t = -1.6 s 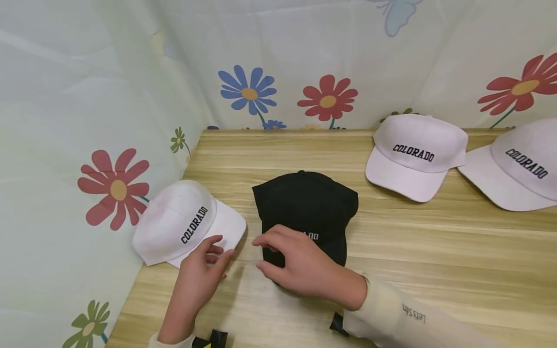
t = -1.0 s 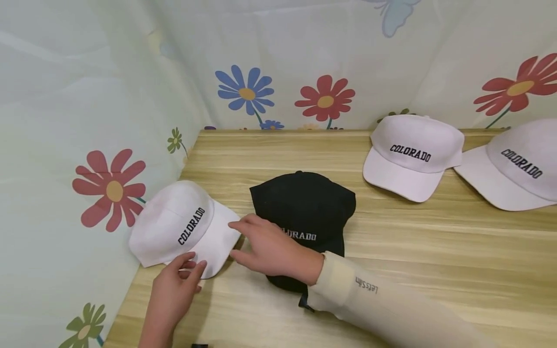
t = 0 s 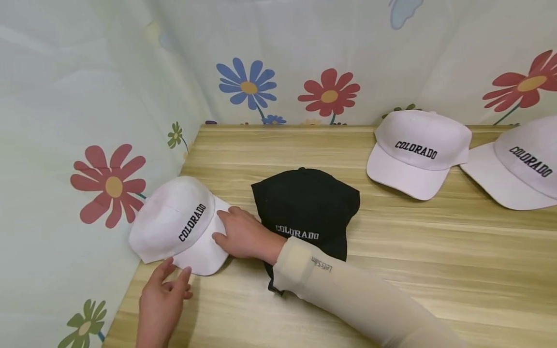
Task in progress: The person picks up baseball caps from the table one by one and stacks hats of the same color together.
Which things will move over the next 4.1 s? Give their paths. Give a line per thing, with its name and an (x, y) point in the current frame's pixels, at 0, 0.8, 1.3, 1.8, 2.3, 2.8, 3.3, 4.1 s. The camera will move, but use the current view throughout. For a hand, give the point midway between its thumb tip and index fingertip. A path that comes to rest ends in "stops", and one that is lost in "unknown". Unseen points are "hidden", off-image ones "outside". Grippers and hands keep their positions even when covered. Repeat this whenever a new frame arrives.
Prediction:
white Colorado baseball cap: (184, 220) (184, 220) (178, 219) (172, 214) (169, 199) (180, 183) (203, 167) (255, 154)
left hand: (188, 259) (177, 257) (176, 258) (168, 255) (171, 242) (181, 230) (200, 216) (242, 207)
right hand: (224, 221) (225, 221) (222, 222) (219, 222) (225, 213) (239, 205) (261, 197) (312, 193)

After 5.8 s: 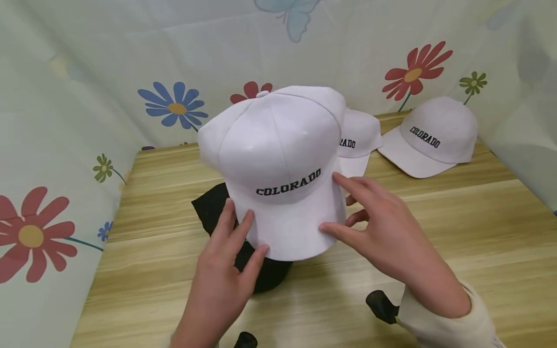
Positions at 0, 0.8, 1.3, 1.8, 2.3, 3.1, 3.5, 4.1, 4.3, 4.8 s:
white Colorado baseball cap: (280, 166) (332, 176) (347, 187) (352, 201) (347, 218) (347, 224) (347, 224) (352, 223) stops
left hand: (265, 230) (309, 232) (325, 233) (331, 239) (331, 252) (334, 259) (334, 259) (337, 236) (338, 219) (337, 179)
right hand: (329, 201) (369, 210) (383, 216) (385, 230) (379, 242) (378, 245) (378, 245) (387, 213) (383, 201) (373, 181)

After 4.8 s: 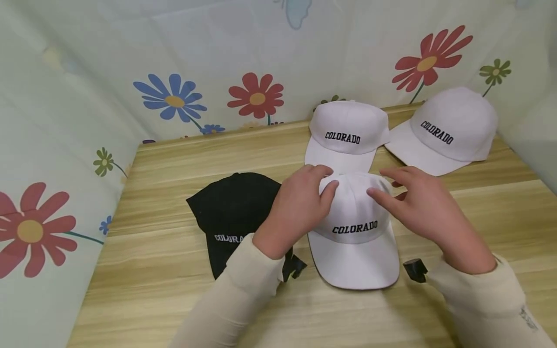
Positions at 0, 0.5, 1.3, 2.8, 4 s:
left hand: (337, 180) (335, 151) (335, 135) (316, 158) (320, 146)
right hand: (375, 182) (371, 162) (369, 152) (364, 167) (370, 148)

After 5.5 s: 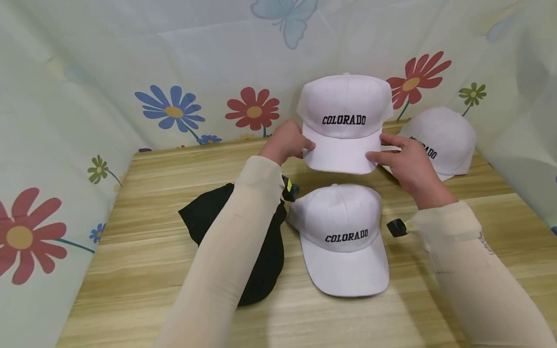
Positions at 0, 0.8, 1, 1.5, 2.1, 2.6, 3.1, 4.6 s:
white Colorado baseball cap: (344, 119) (341, 126) (342, 128) (344, 136) (346, 152) (346, 168) (346, 186) (339, 226)
left hand: (313, 148) (310, 154) (311, 155) (311, 162) (310, 174) (311, 188) (312, 205) (314, 248)
right hand: (373, 143) (373, 151) (376, 153) (380, 161) (385, 176) (388, 192) (388, 205) (375, 241)

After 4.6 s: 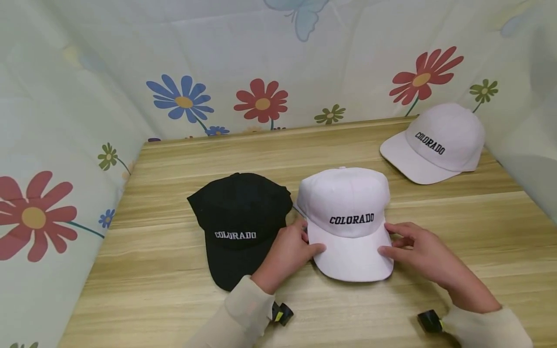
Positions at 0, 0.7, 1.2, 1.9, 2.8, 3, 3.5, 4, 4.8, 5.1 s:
left hand: (320, 240) (319, 244) (320, 244) (318, 232) (345, 209) (346, 200) (356, 184) (366, 170) (368, 165) (374, 162)
right hand: (382, 235) (378, 234) (379, 235) (383, 230) (405, 203) (408, 198) (412, 189) (415, 185) (420, 182) (422, 182)

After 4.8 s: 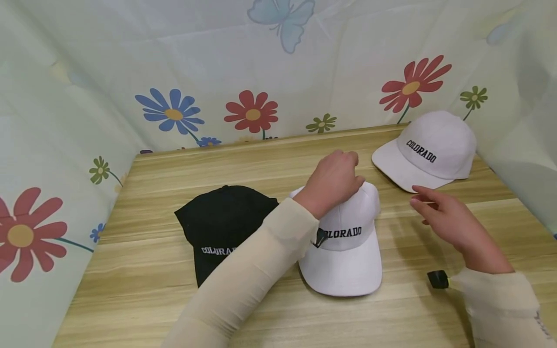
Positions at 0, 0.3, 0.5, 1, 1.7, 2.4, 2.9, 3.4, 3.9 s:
left hand: (357, 175) (362, 172) (366, 169) (370, 164) (380, 150) (388, 139) (393, 143) (399, 150) (393, 156)
right hand: (410, 191) (412, 191) (414, 190) (418, 187) (424, 186) stops

